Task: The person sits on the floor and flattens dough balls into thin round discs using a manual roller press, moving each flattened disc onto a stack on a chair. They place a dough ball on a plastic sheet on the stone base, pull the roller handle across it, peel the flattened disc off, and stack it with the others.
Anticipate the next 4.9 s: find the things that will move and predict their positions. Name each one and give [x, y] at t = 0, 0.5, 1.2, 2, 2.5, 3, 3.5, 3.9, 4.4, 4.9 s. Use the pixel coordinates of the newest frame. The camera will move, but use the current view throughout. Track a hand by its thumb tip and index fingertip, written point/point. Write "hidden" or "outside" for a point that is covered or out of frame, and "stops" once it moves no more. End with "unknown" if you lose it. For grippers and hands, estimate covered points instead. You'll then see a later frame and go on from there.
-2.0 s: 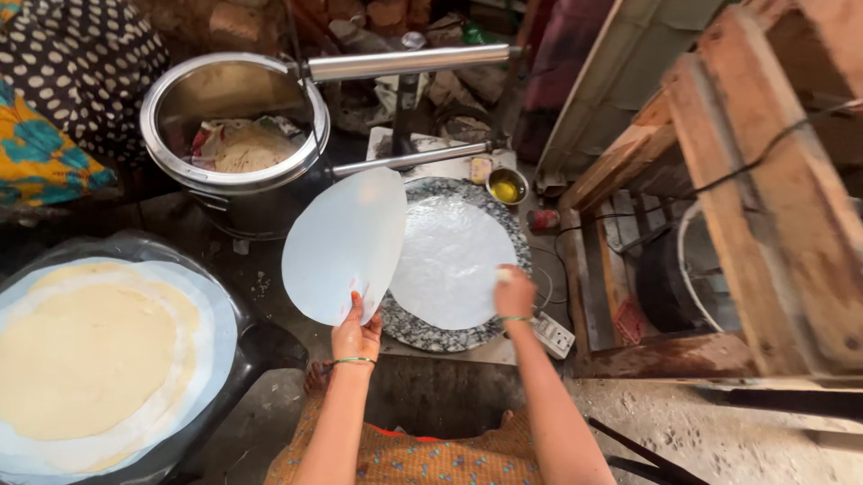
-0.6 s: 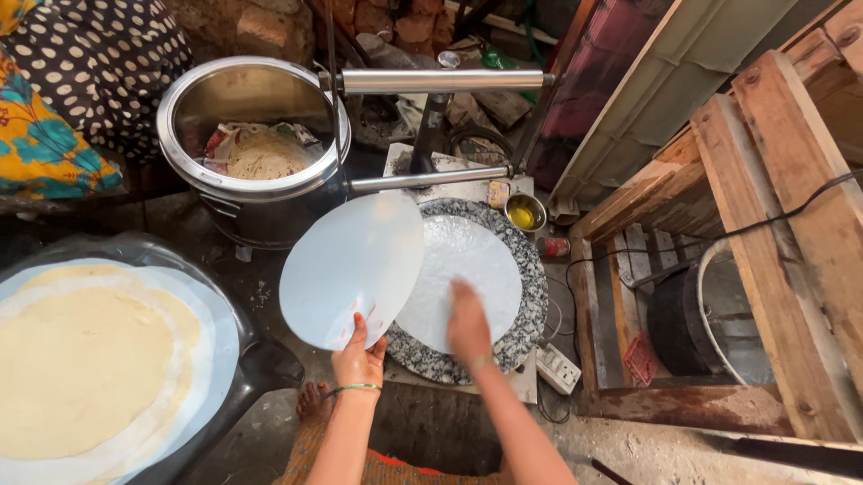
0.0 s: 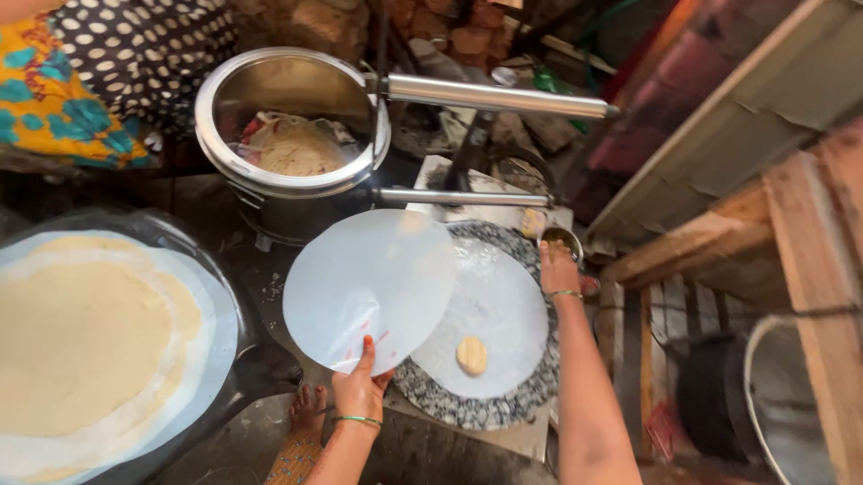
round translucent plastic sheet with red marks: [369, 290] [386, 290] [391, 282] [514, 342] [475, 322] [390, 292] [374, 282] [371, 285] [378, 291] [378, 286]
small dough ball: [472, 356] [472, 356] [472, 356] hidden hidden [472, 345] [490, 307] [486, 295] [481, 308] [481, 312]
left hand: [368, 340]/[368, 335] [382, 336]/[380, 331] [383, 329]/[385, 326] [447, 374]/[445, 362] [412, 350]/[416, 342] [367, 335]/[373, 318] [359, 333]/[362, 318] [355, 334]/[359, 320] [362, 332]/[367, 317] [366, 333]/[367, 317]
right hand: [543, 238]/[552, 238] [543, 230]/[541, 248] [475, 297]/[478, 270] [474, 386]/[493, 341] [450, 392]/[445, 353] [465, 345]/[489, 332] [484, 309]/[507, 304] [460, 299]/[484, 282] [460, 322]/[464, 280] [485, 330]/[484, 295]

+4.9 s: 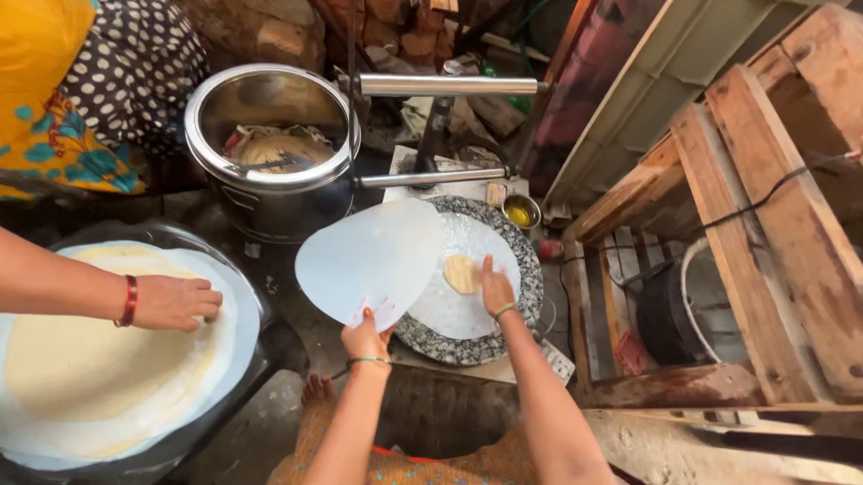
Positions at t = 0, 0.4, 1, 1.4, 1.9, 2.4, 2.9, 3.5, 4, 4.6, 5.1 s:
round translucent plastic sheet with red marks: [369, 264] [371, 263] [370, 259] [380, 253] [456, 263] [459, 273] [452, 275] [459, 276] stops
steel roller press arm with handle: [449, 85] [449, 85] [449, 85] [449, 85] [449, 85] [449, 85] [449, 85] [449, 85] [449, 85] [463, 173] [434, 256]
left hand: [367, 299]/[366, 287] [366, 298]/[367, 286] [367, 296]/[365, 283] [373, 292]/[368, 278] [413, 321]/[446, 286] [481, 333]/[462, 275] [494, 310]/[471, 256] [494, 256]/[473, 201] unknown
right hand: [468, 288]/[463, 258] [454, 255]/[457, 230] [449, 274]/[452, 251] [556, 326]/[508, 316] [487, 326]/[472, 336] [485, 325]/[473, 336] [495, 336]/[482, 348] [478, 347]/[465, 360] [496, 354]/[486, 365] [534, 337]/[521, 344] [679, 483]/outside

